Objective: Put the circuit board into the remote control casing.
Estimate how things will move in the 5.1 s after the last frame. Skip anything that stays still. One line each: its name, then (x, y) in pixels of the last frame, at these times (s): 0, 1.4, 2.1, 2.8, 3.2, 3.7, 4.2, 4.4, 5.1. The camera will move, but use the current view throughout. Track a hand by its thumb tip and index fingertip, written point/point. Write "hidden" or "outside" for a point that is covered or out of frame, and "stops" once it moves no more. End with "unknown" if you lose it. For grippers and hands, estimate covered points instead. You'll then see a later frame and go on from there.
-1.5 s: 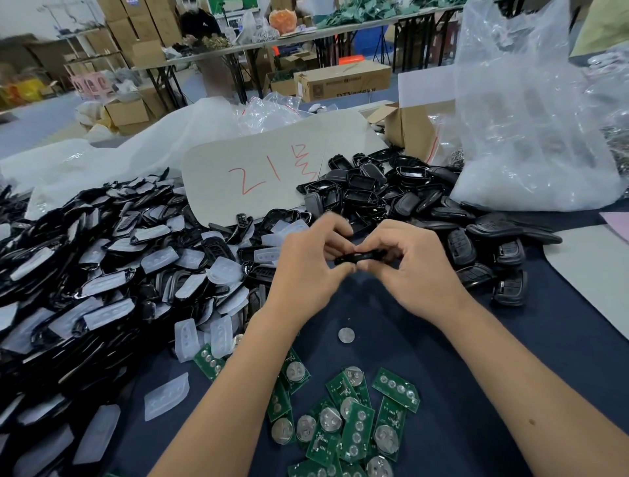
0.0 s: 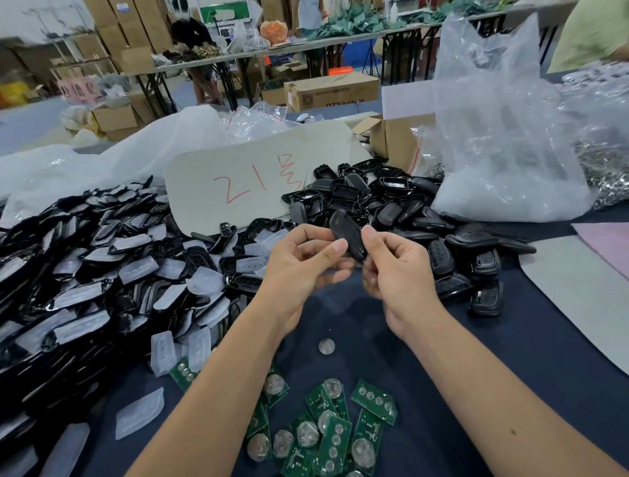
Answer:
black remote casing half: hidden (273, 264) (301, 258) (318, 269) (312, 270) (316, 266) (317, 262) (316, 261) (144, 235)
green circuit board: hidden hidden (331, 255) (324, 265) (317, 270) (321, 266) (319, 263) (317, 262) (148, 236)
left hand: (345, 245)/(335, 241) (273, 245)/(275, 247) (287, 247)/(276, 250) (318, 260)/(307, 262) (311, 270)/(298, 263) (311, 269)/(296, 263) (317, 275)/(297, 264) (313, 273)/(294, 262) (132, 229)/(139, 215)
right hand: (365, 229)/(366, 259) (290, 284)/(284, 259) (341, 243)/(336, 237) (326, 252)/(335, 253) (321, 259)/(332, 266) (321, 264)/(332, 263) (322, 262)/(345, 253) (319, 262)/(341, 251) (200, 259)/(196, 252)

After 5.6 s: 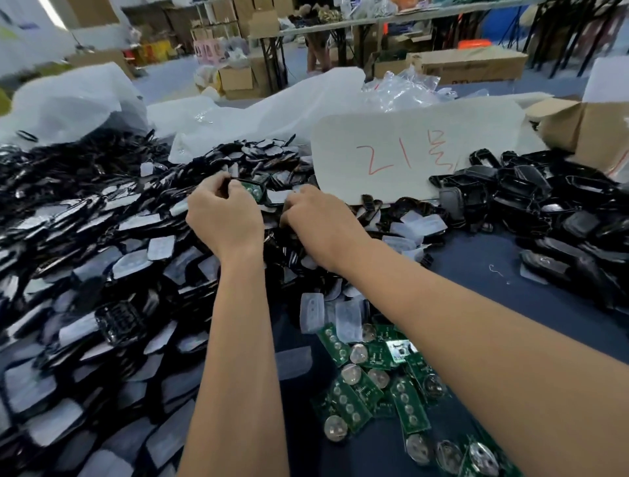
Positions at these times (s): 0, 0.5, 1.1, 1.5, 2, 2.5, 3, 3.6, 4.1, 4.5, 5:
black remote casing half: (246, 190) (487, 272) (492, 291) (492, 291) (492, 291) (492, 291) (492, 291) (483, 287) (483, 262) (480, 256) (494, 253)
green circuit board: (251, 192) (488, 277) (494, 291) (494, 291) (494, 291) (494, 291) (494, 291) (485, 287) (485, 264) (481, 256) (495, 253)
black remote cover with button pad: hidden (531, 246) (521, 261) (550, 243) (531, 248) (534, 246) (523, 240) (547, 251) (566, 243) (531, 259) (527, 264)
left hand: (232, 184)/(235, 171) (485, 255)/(484, 248) (511, 241)/(517, 247) (519, 242)/(528, 250) (507, 257)/(518, 248) (510, 257)/(523, 250) (500, 250)/(514, 244) (501, 264)/(497, 243) (491, 255)/(472, 245) (481, 255)/(471, 240) (490, 257)/(488, 230)
right hand: (308, 222)/(284, 221) (520, 247)/(534, 241) (532, 251)/(540, 238) (575, 248)/(567, 231) (552, 257)/(556, 240) (563, 257)/(562, 238) (530, 248)/(547, 232) (566, 240)/(553, 232) (591, 239)/(564, 215) (552, 252)/(522, 239) (542, 255)/(523, 243)

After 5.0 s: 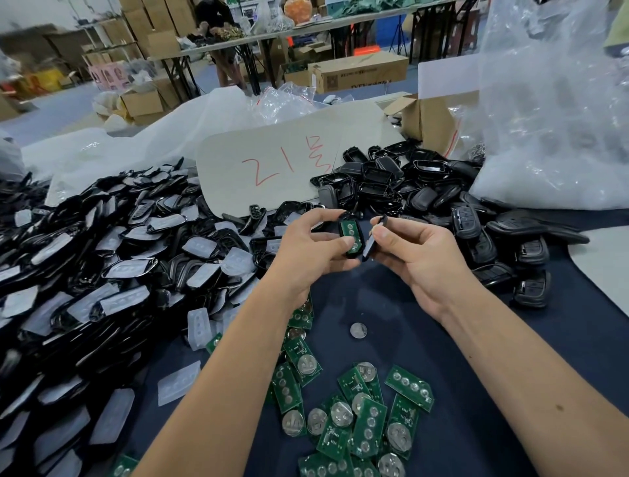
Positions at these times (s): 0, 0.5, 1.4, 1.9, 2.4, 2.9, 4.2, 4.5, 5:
black remote casing half: (351, 237) (368, 246) (373, 249) (372, 243) (374, 244) (368, 248) (362, 236) (371, 227) hidden
black remote cover with button pad: (372, 241) (375, 242) (374, 245) (372, 239) (375, 240) (369, 245) (362, 233) (371, 223) hidden
left hand: (351, 241)/(346, 218) (364, 249)/(373, 244) (364, 258)/(364, 247) (365, 252)/(361, 238) (357, 255)/(355, 244) (361, 259)/(364, 230) (371, 250)/(368, 232) (375, 236)/(366, 234) (358, 241)/(357, 241)
right hand: (377, 231)/(370, 224) (366, 233)/(378, 230) (379, 233)/(373, 233) (382, 234)/(375, 230) (370, 247)/(369, 233) (361, 258)/(362, 244) (376, 220)/(388, 251) (388, 214)/(393, 246) (397, 228)/(391, 225)

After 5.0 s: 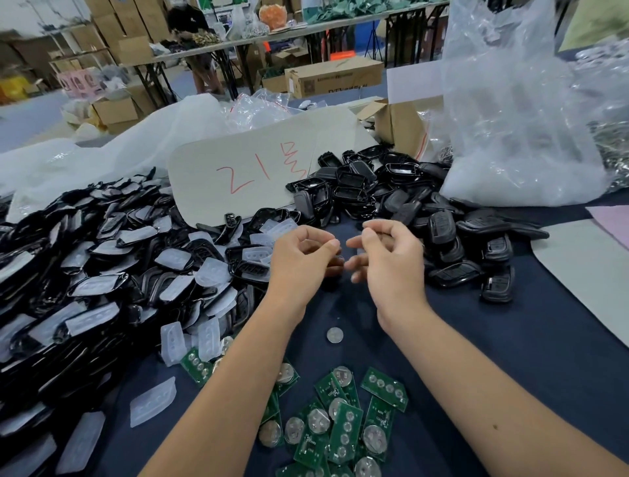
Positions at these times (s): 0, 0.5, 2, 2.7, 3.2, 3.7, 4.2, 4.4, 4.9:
black remote casing half: hidden hidden (255, 232) (328, 264) (326, 258) (332, 258) (332, 258) (331, 254) (325, 250)
green circuit board: hidden hidden (270, 324) (334, 246) (334, 249) (336, 254) (335, 254) (333, 251) (325, 252)
left hand: (333, 246)/(332, 246) (300, 254)/(308, 243) (258, 233)/(265, 210) (323, 253)/(310, 253) (317, 253)/(323, 254) (329, 257)/(329, 257) (331, 263)/(323, 256) (331, 267)/(320, 254) (321, 261)/(312, 247)
right hand: (370, 231)/(364, 229) (311, 233)/(294, 202) (276, 324)/(280, 316) (345, 235)/(348, 235) (343, 239)/(348, 242) (338, 245)/(348, 249) (335, 251)/(347, 250) (333, 250)/(351, 248) (337, 252)/(337, 254)

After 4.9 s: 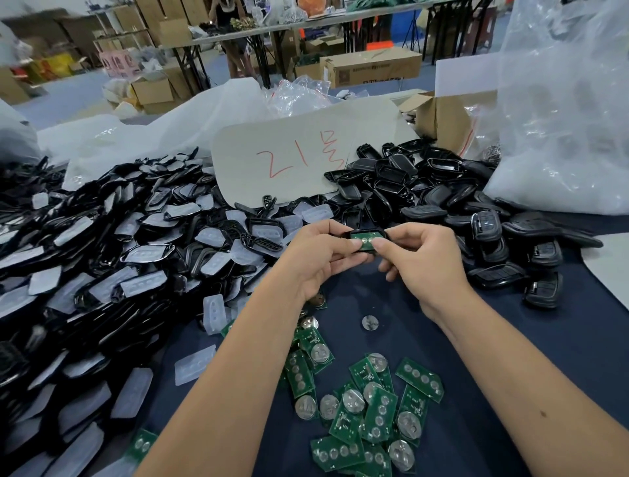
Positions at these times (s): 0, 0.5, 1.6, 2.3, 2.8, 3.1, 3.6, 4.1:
black remote casing half: (366, 239) (197, 218) (320, 235) (344, 271) (344, 271) (344, 271) (344, 271) (348, 266)
green circuit board: (366, 241) (198, 222) (320, 238) (343, 270) (343, 270) (343, 270) (343, 270) (348, 266)
black remote cover with button pad: hidden hidden (369, 229) (376, 231) (378, 231) (377, 231) (373, 230) (387, 238)
left hand: (359, 250)/(351, 235) (195, 206)/(211, 194) (319, 228)/(319, 216) (361, 235)/(363, 228) (367, 234)/(371, 231) (366, 233)/(371, 234) (366, 232)/(364, 234) (359, 252)/(358, 237)
right hand: (376, 243)/(376, 244) (256, 264)/(260, 271) (377, 230)/(368, 224) (382, 237)/(375, 236) (388, 237)/(389, 218) (386, 236)/(390, 216) (378, 229)/(388, 220) (394, 226)/(394, 220)

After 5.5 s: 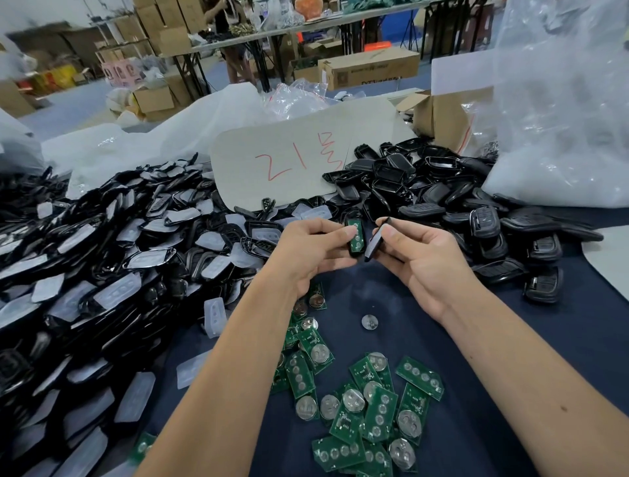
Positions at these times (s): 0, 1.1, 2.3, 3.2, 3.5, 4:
black remote casing half: (355, 235) (368, 257) (366, 261) (371, 239) (372, 238) (375, 248)
black remote cover with button pad: (375, 240) (369, 252) (366, 257) (370, 236) (372, 234) (375, 245)
left hand: (354, 234)/(350, 236) (355, 264)/(362, 256) (355, 248)/(362, 249) (360, 245)/(358, 231) (358, 243)/(358, 231) (369, 255)/(356, 231)
right hand: (382, 231)/(377, 224) (362, 271)/(355, 230) (365, 275)/(365, 248) (380, 238)/(375, 226) (379, 238)/(377, 227) (365, 257)/(373, 245)

